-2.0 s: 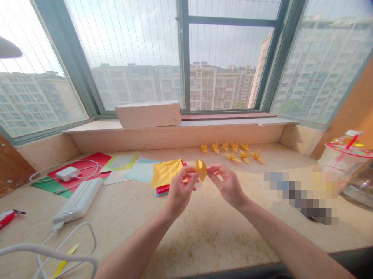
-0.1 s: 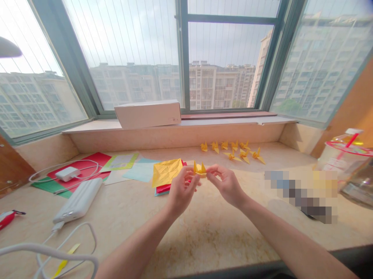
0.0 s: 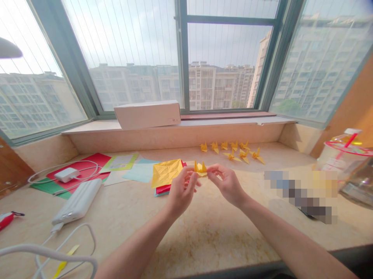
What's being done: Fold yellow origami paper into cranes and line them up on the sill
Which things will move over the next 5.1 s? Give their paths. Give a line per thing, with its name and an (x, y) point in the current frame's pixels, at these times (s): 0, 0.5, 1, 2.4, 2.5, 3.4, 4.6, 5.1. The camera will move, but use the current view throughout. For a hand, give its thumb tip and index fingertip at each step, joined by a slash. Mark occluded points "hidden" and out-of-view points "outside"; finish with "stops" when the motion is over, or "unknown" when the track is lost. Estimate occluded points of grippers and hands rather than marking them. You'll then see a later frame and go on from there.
left hand: (197, 174)/(198, 173) (197, 172)/(196, 172) (199, 179)/(199, 169) (194, 186)/(203, 171) (193, 185)/(203, 171) (201, 181)/(200, 173) (202, 177)/(201, 179) (201, 176)/(200, 181)

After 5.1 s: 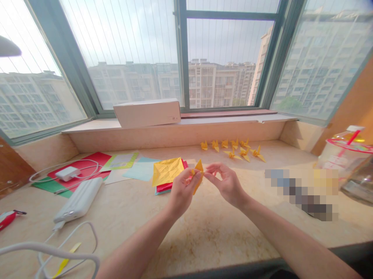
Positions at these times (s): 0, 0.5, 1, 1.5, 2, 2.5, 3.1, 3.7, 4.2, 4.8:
yellow origami crane: (198, 172) (196, 173) (197, 174) (202, 176) (208, 173) (213, 171) (214, 172) (208, 174) (201, 170) (201, 176)
left hand: (202, 174)/(201, 179) (202, 174)/(202, 180) (201, 175)/(200, 181) (207, 180)/(204, 179) (209, 180)/(206, 188) (211, 183)/(207, 192) (212, 185)/(210, 193) (210, 185)/(204, 165) (206, 177)/(199, 168) (200, 175)/(200, 179)
right hand: (206, 175)/(205, 171) (204, 178)/(202, 174) (204, 177)/(203, 181) (207, 170)/(204, 172) (212, 164)/(211, 169) (218, 159)/(217, 165) (218, 159)/(218, 165) (212, 164)/(210, 171) (206, 174)/(206, 171) (206, 174)/(205, 177)

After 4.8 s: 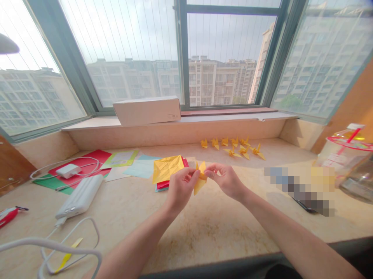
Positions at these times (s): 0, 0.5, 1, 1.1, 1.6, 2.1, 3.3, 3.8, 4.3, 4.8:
yellow origami crane: (200, 174) (202, 170) (206, 174) (208, 175) (207, 174) (212, 172) (203, 168) stops
left hand: (200, 172)/(200, 176) (199, 169)/(198, 174) (199, 173)/(200, 178) (202, 175)/(203, 179) (209, 177)/(207, 187) (212, 182)/(213, 186) (203, 173)/(202, 176) (198, 171)/(200, 174) stops
right hand: (205, 172)/(205, 175) (210, 166)/(210, 168) (212, 166)/(210, 165) (211, 167)/(208, 163) (211, 166)/(209, 167) (217, 161)/(216, 165) (207, 169)/(206, 169) (207, 169)/(206, 171) (209, 169)/(207, 170) (209, 169)/(207, 167)

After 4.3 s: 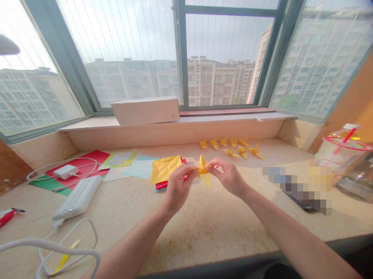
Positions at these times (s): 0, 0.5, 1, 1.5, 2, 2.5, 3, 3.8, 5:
yellow origami crane: (202, 169) (202, 170) (199, 173) (201, 175) (202, 170) (202, 175) (199, 175) (205, 167) (218, 153)
left hand: (197, 172)/(199, 174) (197, 173)/(198, 174) (197, 177)/(198, 179) (200, 179)/(200, 180) (194, 174)/(195, 168) stops
right hand: (207, 169)/(206, 170) (207, 169)/(206, 167) (197, 181)/(198, 176) (201, 175)/(203, 174) (207, 168)/(206, 169) (207, 171)/(204, 172) (206, 170)/(205, 173) (210, 165)/(208, 166) (227, 149)/(222, 149)

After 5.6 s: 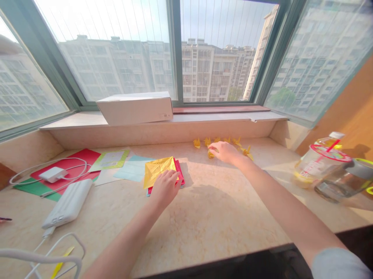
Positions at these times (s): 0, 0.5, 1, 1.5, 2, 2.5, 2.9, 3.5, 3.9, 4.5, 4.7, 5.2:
creased yellow paper sheet: (159, 171) (160, 172) (176, 180) (192, 169) (197, 169) (195, 175) (191, 173) (197, 166) (197, 168) (185, 169) stops
left hand: (180, 180)/(180, 179) (173, 180)/(174, 188) (191, 186)/(192, 188) (192, 188)/(195, 184) (185, 175)/(189, 173) (177, 170)/(185, 171) (183, 174)/(181, 171) (175, 167)/(187, 179) (177, 169)/(191, 180) (187, 177)/(190, 172) (188, 178)/(191, 172) (193, 180)/(194, 178)
right hand: (211, 151)/(209, 151) (195, 183)/(191, 184) (196, 175)/(191, 182) (204, 173)/(199, 166) (203, 171)/(202, 164) (203, 181)/(201, 178) (208, 168)/(205, 157) (209, 172)/(207, 171) (207, 174)/(204, 175) (197, 188)/(192, 187) (201, 179)/(197, 180) (201, 174)/(201, 165)

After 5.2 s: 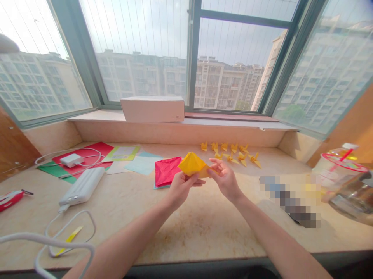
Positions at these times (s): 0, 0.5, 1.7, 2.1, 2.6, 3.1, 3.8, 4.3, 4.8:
creased yellow paper sheet: (194, 165) (208, 176) (199, 166) (199, 167) (202, 173) (201, 176) (198, 179) stops
left hand: (201, 174)/(202, 174) (195, 172)/(204, 170) (202, 175)/(202, 171) (200, 172)/(200, 176) (199, 172)/(197, 174) (200, 173)/(198, 177) (200, 181)/(196, 173) (197, 179)/(198, 167) (197, 181)/(197, 166)
right hand: (209, 170)/(209, 162) (208, 173)/(209, 172) (208, 171)/(208, 165) (206, 173)/(205, 176) (207, 174)/(200, 169) (203, 177)/(197, 170) (202, 182)/(196, 170) (203, 179)/(202, 177) (203, 180)/(203, 178)

